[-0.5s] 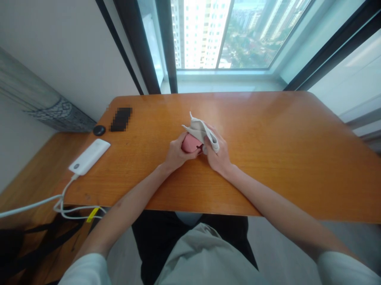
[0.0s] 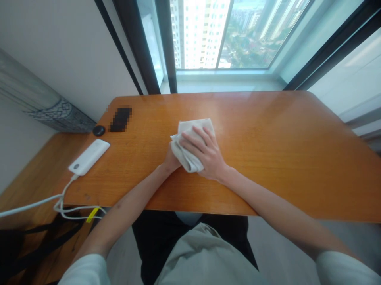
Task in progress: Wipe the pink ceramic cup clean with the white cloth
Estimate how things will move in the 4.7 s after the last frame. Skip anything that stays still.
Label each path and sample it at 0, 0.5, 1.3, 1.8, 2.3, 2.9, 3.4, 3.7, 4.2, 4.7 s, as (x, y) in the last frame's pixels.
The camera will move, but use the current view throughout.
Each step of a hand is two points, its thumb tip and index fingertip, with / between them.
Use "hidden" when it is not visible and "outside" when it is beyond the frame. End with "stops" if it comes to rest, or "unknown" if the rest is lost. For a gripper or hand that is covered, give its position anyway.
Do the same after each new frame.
white cloth: (192, 144) (189, 145) (188, 148) (204, 132) (196, 134) (202, 130) (189, 145) (204, 129) (212, 126) (189, 142)
right hand: (192, 154)/(184, 137) (189, 156)/(180, 141) (188, 159)/(176, 146) (206, 138)/(199, 124) (198, 142)/(192, 129) (205, 136)/(199, 123) (191, 154)/(182, 143) (204, 136)/(197, 126) (214, 123)/(208, 122) (192, 154)/(179, 141)

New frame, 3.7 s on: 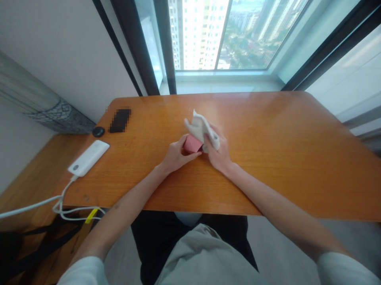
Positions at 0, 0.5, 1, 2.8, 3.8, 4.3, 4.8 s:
white cloth: (202, 129) (211, 126) (188, 142) (196, 131) (209, 126) (199, 129) (190, 138)
right hand: (202, 137)/(196, 127) (212, 124)/(206, 123) (191, 154)/(178, 141) (192, 150)/(182, 135) (211, 126)/(202, 122) (201, 137)/(195, 126) (189, 154)/(181, 139)

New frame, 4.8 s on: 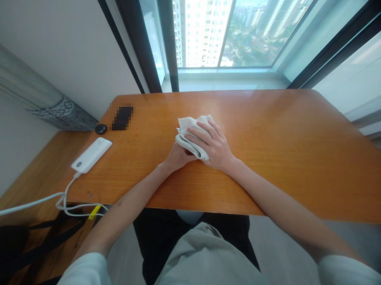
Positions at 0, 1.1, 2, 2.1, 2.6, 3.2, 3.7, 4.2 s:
pink ceramic cup: hidden (200, 139) (196, 142) (200, 138) (197, 140) (190, 129) (196, 133) (184, 129)
white cloth: (193, 136) (213, 123) (204, 127) (213, 128) (208, 127) (212, 126) (217, 127) (206, 138)
left hand: (202, 152)/(198, 142) (204, 152)/(198, 137) (203, 152)/(197, 138) (204, 152)/(197, 136) (205, 152)/(198, 135) (184, 131)/(187, 129) (181, 130)/(187, 130) (175, 127)/(183, 129)
right hand: (193, 152)/(184, 137) (216, 124)/(207, 122) (207, 133)/(199, 126) (216, 124)/(205, 126) (212, 130)/(203, 126) (214, 126)/(204, 123) (214, 128)/(203, 122) (208, 132)/(199, 125)

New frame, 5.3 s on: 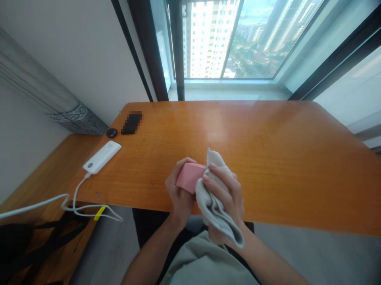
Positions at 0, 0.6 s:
white cloth: (217, 196) (216, 187)
left hand: (193, 171)/(196, 158) (207, 192)/(214, 189)
right hand: (200, 206)/(206, 179) (213, 186)/(206, 171)

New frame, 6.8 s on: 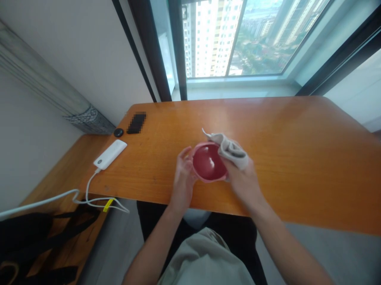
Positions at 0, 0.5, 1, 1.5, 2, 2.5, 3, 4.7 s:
pink ceramic cup: (209, 162) (195, 138) (195, 136) (196, 137) (194, 136) (197, 137) (198, 137) (195, 145)
white cloth: (229, 149) (204, 128) (208, 146) (201, 152) (211, 143) (212, 140) (203, 151) (203, 133)
left hand: (191, 156)/(196, 148) (188, 126)/(200, 126) (191, 130)/(194, 122) (185, 128)/(196, 123) (193, 137)/(192, 122) (193, 137)/(191, 118) (190, 129)/(198, 122) (195, 130)/(203, 127)
right hand: (216, 154)/(213, 141) (203, 137)/(197, 121) (202, 138)/(198, 145) (202, 158)/(195, 159) (203, 137)/(203, 139) (198, 141)/(205, 138) (201, 153)/(198, 154) (198, 145)/(202, 121)

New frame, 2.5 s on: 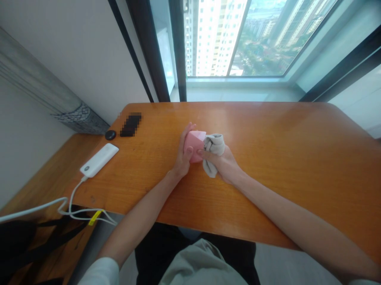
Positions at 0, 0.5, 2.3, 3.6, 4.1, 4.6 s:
pink ceramic cup: (195, 146) (197, 146) (193, 154) (198, 151) (195, 153) (192, 155)
white cloth: (213, 152) (202, 163) (202, 143) (210, 136) (196, 149) (201, 143)
left hand: (191, 147)/(189, 125) (188, 138)/(198, 129) (194, 138)/(203, 133) (192, 136)/(203, 134) unknown
right hand: (196, 152)/(205, 148) (200, 165)/(196, 166) (196, 155)/(202, 129) (203, 150)/(206, 127) (195, 162)/(196, 137) (201, 154)/(200, 131)

